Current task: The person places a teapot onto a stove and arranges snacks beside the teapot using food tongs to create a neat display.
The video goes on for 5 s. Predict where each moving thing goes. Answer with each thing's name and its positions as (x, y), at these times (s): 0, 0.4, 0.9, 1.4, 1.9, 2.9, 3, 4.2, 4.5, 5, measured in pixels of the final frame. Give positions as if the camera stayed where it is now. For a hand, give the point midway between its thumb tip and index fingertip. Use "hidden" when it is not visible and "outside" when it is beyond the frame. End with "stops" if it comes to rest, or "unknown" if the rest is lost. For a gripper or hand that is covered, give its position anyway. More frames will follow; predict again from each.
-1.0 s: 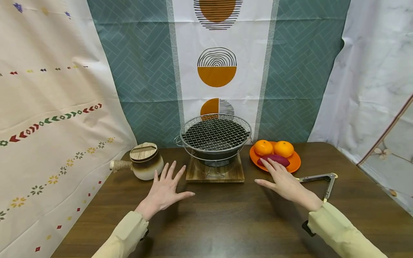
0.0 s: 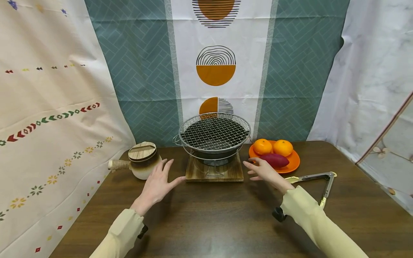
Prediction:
left hand: (176, 168) (168, 166) (155, 163) (140, 162) (128, 162) (115, 168) (115, 169) (112, 163) stops
right hand: (245, 161) (242, 163) (241, 165) (239, 166) (237, 168) (238, 171) stops

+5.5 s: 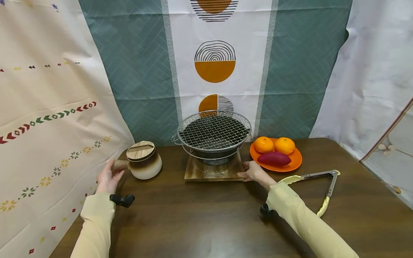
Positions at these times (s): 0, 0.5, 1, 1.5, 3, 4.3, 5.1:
brown and cream ceramic teapot with wooden lid: (144, 161) (144, 161) (144, 161) (144, 161) (140, 136) hidden (177, 111)
left hand: (108, 162) (108, 162) (108, 162) (108, 161) (98, 134) unknown

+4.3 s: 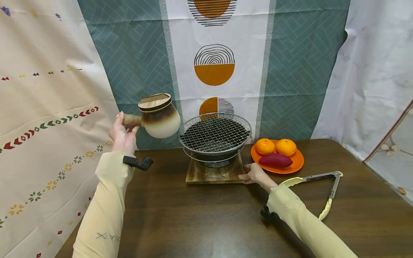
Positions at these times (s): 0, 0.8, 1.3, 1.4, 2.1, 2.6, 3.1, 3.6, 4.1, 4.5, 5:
brown and cream ceramic teapot with wooden lid: hidden (178, 114) (190, 112) (192, 113) (199, 115) stops

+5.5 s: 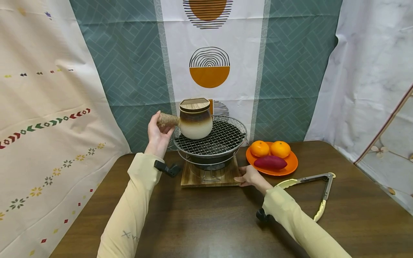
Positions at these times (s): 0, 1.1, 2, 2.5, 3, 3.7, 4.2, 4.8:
left hand: (158, 113) (146, 122) (145, 134) (146, 141) (149, 146) (158, 155) (168, 161) (173, 167)
right hand: (235, 175) (234, 175) (235, 175) (235, 175) (237, 174) (243, 170) (252, 172) (272, 173)

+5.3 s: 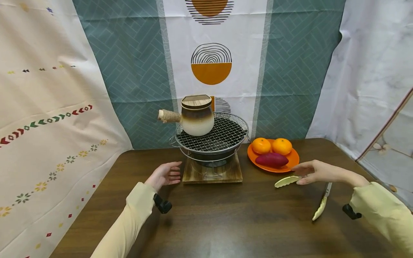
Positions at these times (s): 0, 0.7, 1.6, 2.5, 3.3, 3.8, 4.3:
metal tongs with pale yellow tips: (302, 177) (302, 177) (308, 176) (308, 176) (306, 169) (307, 153) (309, 148)
left hand: (177, 166) (181, 169) (185, 173) stops
right hand: (295, 176) (315, 184) (317, 185) (319, 187) (312, 181) (309, 166) (310, 159)

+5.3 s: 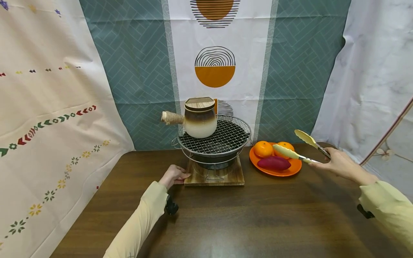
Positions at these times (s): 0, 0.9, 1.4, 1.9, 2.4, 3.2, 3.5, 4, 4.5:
metal tongs with pale yellow tips: (321, 149) (319, 151) (317, 151) (317, 153) (314, 154) (312, 155) (313, 154) (314, 150) (310, 147)
orange mandarin: (285, 148) (285, 148) (285, 148) (285, 148) (285, 148) (285, 149) (286, 148) (286, 143) (283, 140)
right hand: (318, 162) (315, 164) (314, 164) (313, 165) (310, 166) (310, 167) (310, 166) (311, 162) (308, 158)

